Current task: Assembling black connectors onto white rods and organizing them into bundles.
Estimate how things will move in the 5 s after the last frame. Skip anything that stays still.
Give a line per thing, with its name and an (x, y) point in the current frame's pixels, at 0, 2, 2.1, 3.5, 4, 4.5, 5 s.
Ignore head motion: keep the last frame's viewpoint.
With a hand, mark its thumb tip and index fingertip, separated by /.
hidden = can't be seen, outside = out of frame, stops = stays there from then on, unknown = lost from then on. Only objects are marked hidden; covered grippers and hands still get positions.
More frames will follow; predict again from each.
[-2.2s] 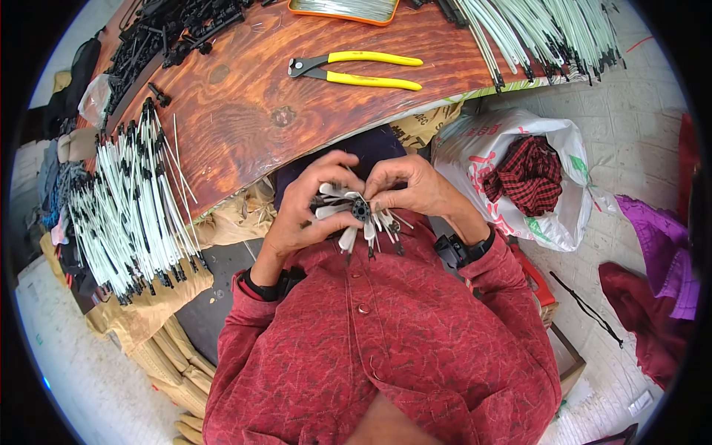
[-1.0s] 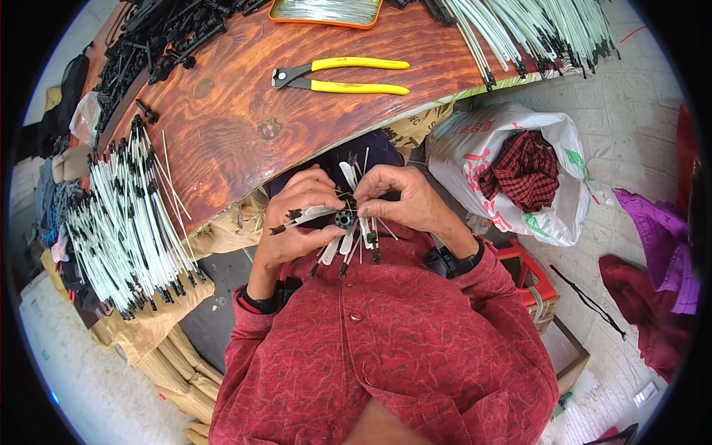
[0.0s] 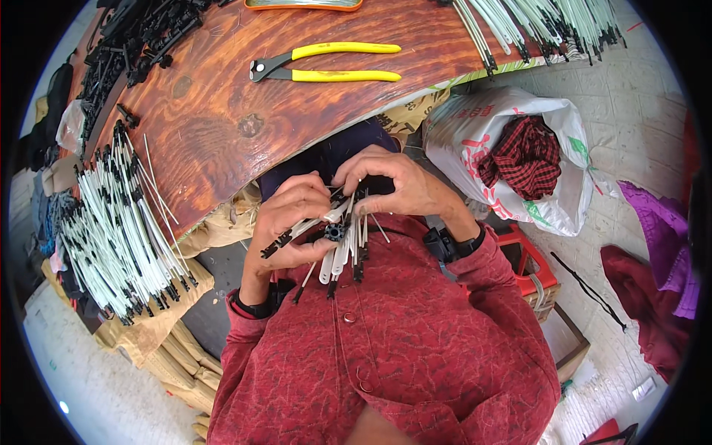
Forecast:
white rib bundle with black hub: (338, 231) (334, 218) (335, 217) (340, 187) (341, 197) stops
left hand: (337, 241)/(333, 215) (337, 226)/(321, 189) (336, 224)/(316, 187) (322, 224)/(301, 198) (324, 210)/(311, 202) (334, 212)/(328, 187) (338, 220)/(336, 184)
right hand: (358, 210)/(348, 187) (353, 216)/(345, 202) (353, 217)/(342, 202) (355, 191)/(344, 172) (360, 201)/(344, 182) (356, 199)/(344, 182) (356, 202)/(348, 190)

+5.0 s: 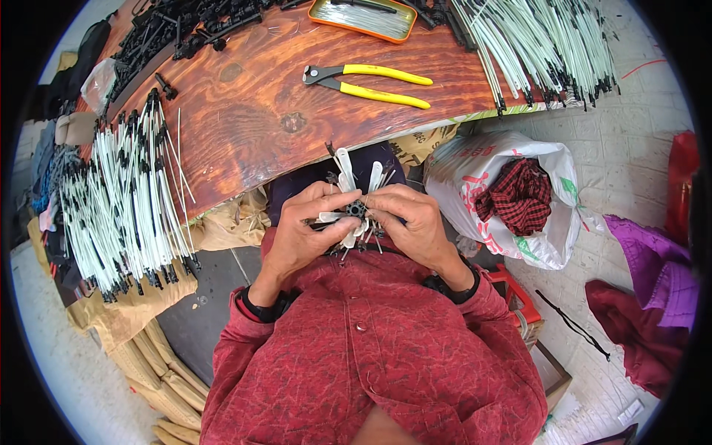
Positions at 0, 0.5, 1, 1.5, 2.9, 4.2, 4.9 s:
white rib bundle with black hub: (356, 209) (355, 214) (355, 211) (358, 208) (321, 224) stops
yellow-handled cutting pliers: (360, 81) (360, 81) (360, 81) (360, 81) (360, 81) (360, 81) (402, 205)
left hand: (353, 226)/(358, 193) (355, 232)/(361, 199) (364, 221)/(365, 196) (367, 215)/(368, 200) (324, 229)/(323, 211) (331, 233)/(328, 219) (331, 234)/(322, 215)
right hand: (372, 212)/(367, 200) (372, 216)/(368, 207) (374, 217)/(367, 207) (381, 215)/(380, 196) (338, 226)/(344, 228) (374, 160)/(377, 156) (411, 228)/(410, 232)

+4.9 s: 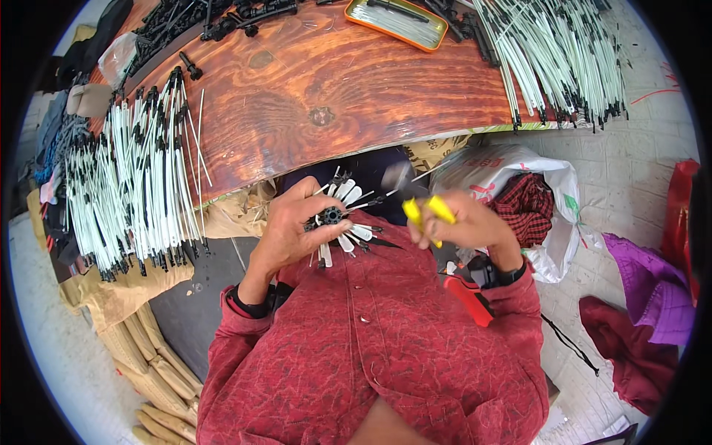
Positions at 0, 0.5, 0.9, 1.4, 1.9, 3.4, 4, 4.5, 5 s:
white rib bundle with black hub: (336, 218) (330, 216) (336, 222) (340, 222) (339, 222) (334, 231) (329, 225) (332, 234) (330, 223)
yellow-handled cutting pliers: (419, 206) (398, 228) (388, 216) (394, 212) (396, 211) (391, 238) (389, 227) (390, 244) (389, 226)
left hand: (346, 228)/(339, 209) (337, 222)/(332, 210) (344, 230)/(340, 215) (349, 233)/(345, 213) (349, 238)/(346, 213) (339, 245)/(342, 224) (336, 243)/(334, 216) (337, 249)/(347, 219) (329, 234)/(338, 210)
right hand: (426, 229)/(424, 232) (398, 244)/(393, 243) (402, 229)/(385, 215) (413, 219)/(395, 203) (410, 215)/(402, 198) (410, 274)/(413, 234) (414, 247)/(405, 205) (408, 233)/(398, 255) (406, 247)/(409, 207)

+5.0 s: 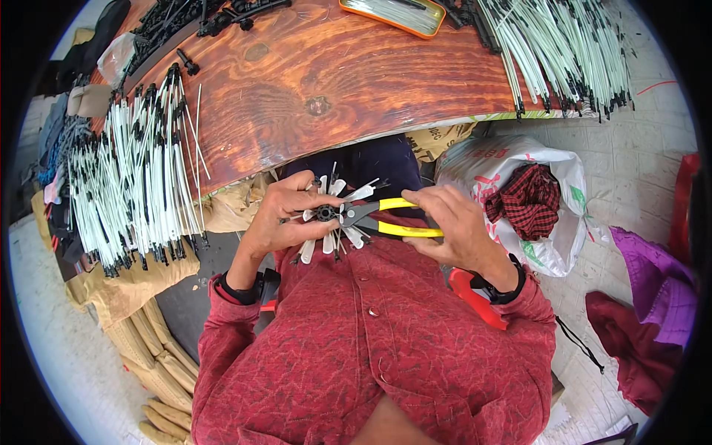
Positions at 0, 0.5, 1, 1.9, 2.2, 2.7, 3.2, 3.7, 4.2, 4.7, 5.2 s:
white rib bundle with black hub: (329, 215) (327, 211) (326, 214) (329, 212) (328, 212) (329, 216) (317, 213) (317, 213) (327, 220) (321, 196) (375, 171)
yellow-handled cutting pliers: (389, 217) (384, 224) (381, 231) (384, 218) (383, 219) (382, 225) (365, 217) (367, 229) (382, 221) (391, 205) (380, 63)
left hand: (329, 226)/(338, 201) (329, 226)/(339, 199) (329, 230)/(339, 199) (331, 226)/(340, 197) (332, 225)/(341, 198) (329, 230)/(337, 205) (320, 230)/(328, 201) (316, 230)/(323, 204) (328, 239)/(330, 210) (327, 216)/(330, 191) (378, 187)/(372, 171)
right hand: (407, 239)/(410, 198) (399, 254)/(403, 213) (399, 234)/(392, 245) (400, 232)/(379, 213) (403, 233)/(377, 211) (392, 238)/(381, 231) (367, 228)/(362, 235) (368, 232)/(368, 248) (394, 228)/(393, 221) (400, 205)/(399, 192) (417, 82)/(422, 57)

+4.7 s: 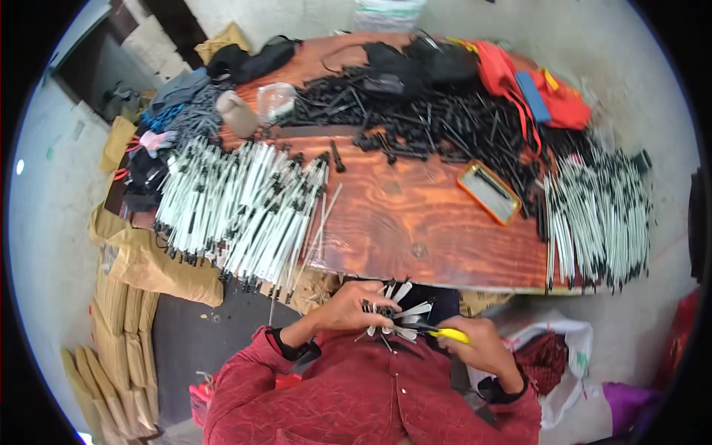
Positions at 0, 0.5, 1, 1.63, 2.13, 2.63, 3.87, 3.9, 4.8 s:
white rib bundle with black hub: (389, 311) (433, 307) (475, 312) (460, 270) (412, 232) (171, 173) (232, 193) stops
yellow-handled cutting pliers: (443, 333) (474, 236) (481, 245) stops
left hand: (388, 327)/(397, 310) (429, 321)/(429, 307) (478, 320)/(481, 310) (413, 248)/(419, 199) (406, 265)/(413, 235) (171, 156)/(182, 159) (245, 179)/(213, 154) (245, 179)/(213, 152) (242, 194)/(226, 183)
right hand: (443, 336)/(445, 328) (486, 253)/(495, 237) (527, 344)/(515, 323) (487, 339)/(457, 335) (397, 348)/(401, 306) (416, 319)/(408, 302) (423, 322)/(420, 309) (426, 322)/(423, 310) (455, 321)/(451, 308)

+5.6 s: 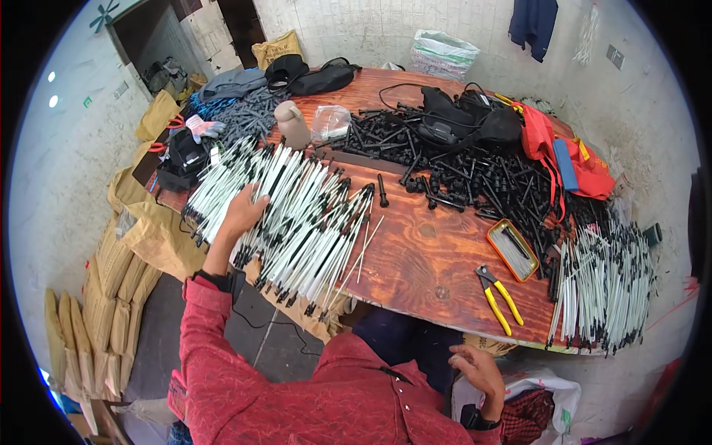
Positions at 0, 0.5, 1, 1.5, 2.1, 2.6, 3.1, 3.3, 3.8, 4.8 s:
white rib bundle with black hub: (267, 200) (267, 205) (265, 204) (280, 201) (297, 202) stops
folding white rib with black joints: hidden hidden hidden hidden hidden hidden (557, 305) (553, 304) (478, 298) (459, 308)
left hand: (266, 198)/(258, 185) (255, 209)/(252, 200) (255, 210)/(250, 201) (269, 215)/(257, 196) (294, 244)/(289, 208) (347, 286)/(348, 253) (366, 291)/(377, 266) (430, 324)/(445, 312) (475, 284)/(478, 262) (455, 268)/(466, 270)
right hand: (454, 361)/(453, 351) (447, 363)/(446, 356) (445, 362)/(446, 356) (443, 361)/(444, 349) (467, 367)/(463, 356) (488, 364)/(487, 354) (547, 339)/(555, 336) (539, 340)/(543, 339) (497, 362)/(500, 361) (546, 341)/(542, 348)

